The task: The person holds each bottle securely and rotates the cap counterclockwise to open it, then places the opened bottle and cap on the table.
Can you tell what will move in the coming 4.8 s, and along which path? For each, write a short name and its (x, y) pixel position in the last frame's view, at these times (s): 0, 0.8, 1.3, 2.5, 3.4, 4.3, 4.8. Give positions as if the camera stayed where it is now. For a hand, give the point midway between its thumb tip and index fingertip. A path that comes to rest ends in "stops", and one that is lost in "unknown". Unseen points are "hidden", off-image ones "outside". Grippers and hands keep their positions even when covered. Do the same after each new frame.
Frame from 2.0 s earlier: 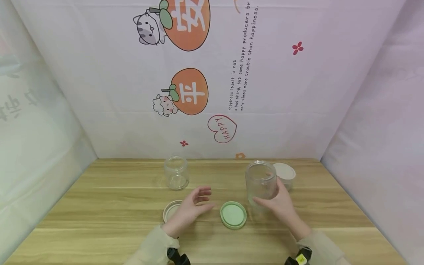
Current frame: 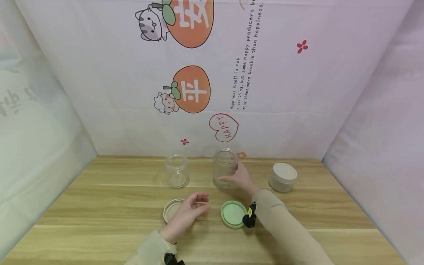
short clear jar: (282, 183) (282, 183) (282, 183) (282, 182) (273, 186) (260, 199) (256, 205)
beige screw lid: (285, 173) (285, 173) (285, 173) (285, 173) (271, 176) (254, 190) (246, 200)
left hand: (213, 200) (222, 196) (225, 197) (236, 192) (241, 189) (244, 187) (250, 197)
right hand: (229, 166) (252, 162) (280, 158) (288, 176) (277, 179) (262, 196) (255, 204)

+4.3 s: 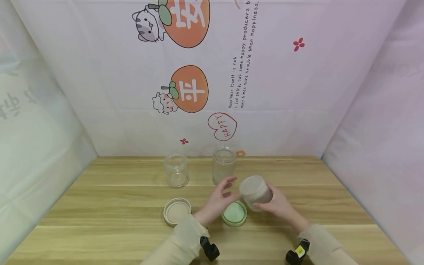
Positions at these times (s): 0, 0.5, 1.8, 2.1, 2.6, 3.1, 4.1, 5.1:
short clear jar: (259, 197) (255, 202) (250, 213) (251, 214) (248, 217) (246, 212) (242, 209) (243, 213)
beige screw lid: (253, 188) (245, 198) (237, 211) (237, 213) (235, 216) (233, 210) (230, 206) (230, 210)
left hand: (243, 185) (248, 194) (248, 217) (246, 217) (242, 220) (241, 210) (236, 198) (234, 206)
right hand: (261, 193) (254, 202) (246, 213) (246, 215) (243, 217) (241, 211) (238, 208) (239, 213)

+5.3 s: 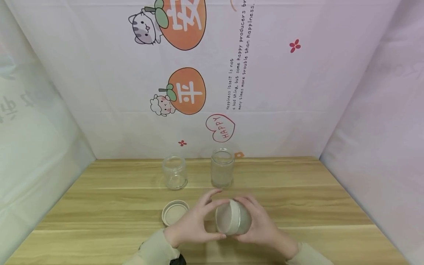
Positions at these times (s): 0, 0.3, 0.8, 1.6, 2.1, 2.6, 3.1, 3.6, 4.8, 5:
short clear jar: (242, 219) (242, 224) (239, 225) (235, 223) (234, 219) (234, 217) (235, 216) (235, 215) (235, 219) (235, 221)
beige screw lid: (228, 217) (227, 223) (224, 224) (220, 223) (220, 219) (220, 216) (220, 214) (221, 214) (219, 217) (219, 220)
left hand: (232, 219) (231, 228) (227, 232) (224, 229) (224, 224) (225, 217) (227, 213) (226, 207) (225, 228) (224, 227)
right hand: (237, 218) (235, 223) (233, 225) (228, 223) (229, 220) (231, 217) (231, 216) (232, 216) (229, 220) (229, 222)

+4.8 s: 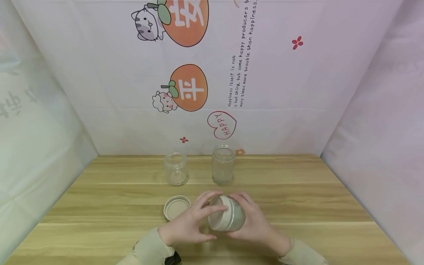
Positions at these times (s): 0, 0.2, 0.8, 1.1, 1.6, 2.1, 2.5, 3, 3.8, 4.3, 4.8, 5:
short clear jar: (236, 215) (236, 217) (235, 215) (234, 213) (248, 193) (266, 175) stops
beige screw lid: (221, 213) (221, 216) (218, 214) (214, 210) (211, 212) (210, 212) (211, 209) (212, 211) (213, 210) (222, 209) (245, 208) (253, 207)
left hand: (226, 223) (225, 222) (223, 219) (220, 215) (218, 212) (218, 212) (218, 209) (218, 211) (220, 211) (228, 209) (251, 206) (259, 205)
right hand: (230, 216) (230, 217) (232, 217) (232, 215) (251, 193) (270, 173) (275, 169) (273, 168) (271, 170) (274, 169) (285, 172) (286, 176)

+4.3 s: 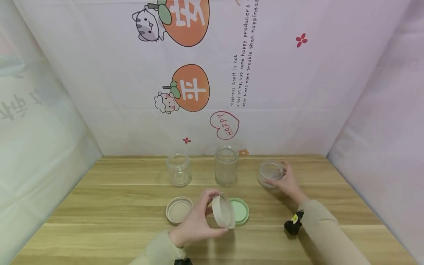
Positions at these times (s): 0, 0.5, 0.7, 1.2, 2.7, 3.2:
beige screw lid: (224, 211) (247, 211) (255, 210) (269, 208) (280, 212) (280, 212)
left hand: (230, 211) (254, 208) (261, 207) (272, 205) (284, 211) (285, 207)
right hand: (278, 170) (289, 173) (290, 177) (297, 183) (309, 187) (307, 186)

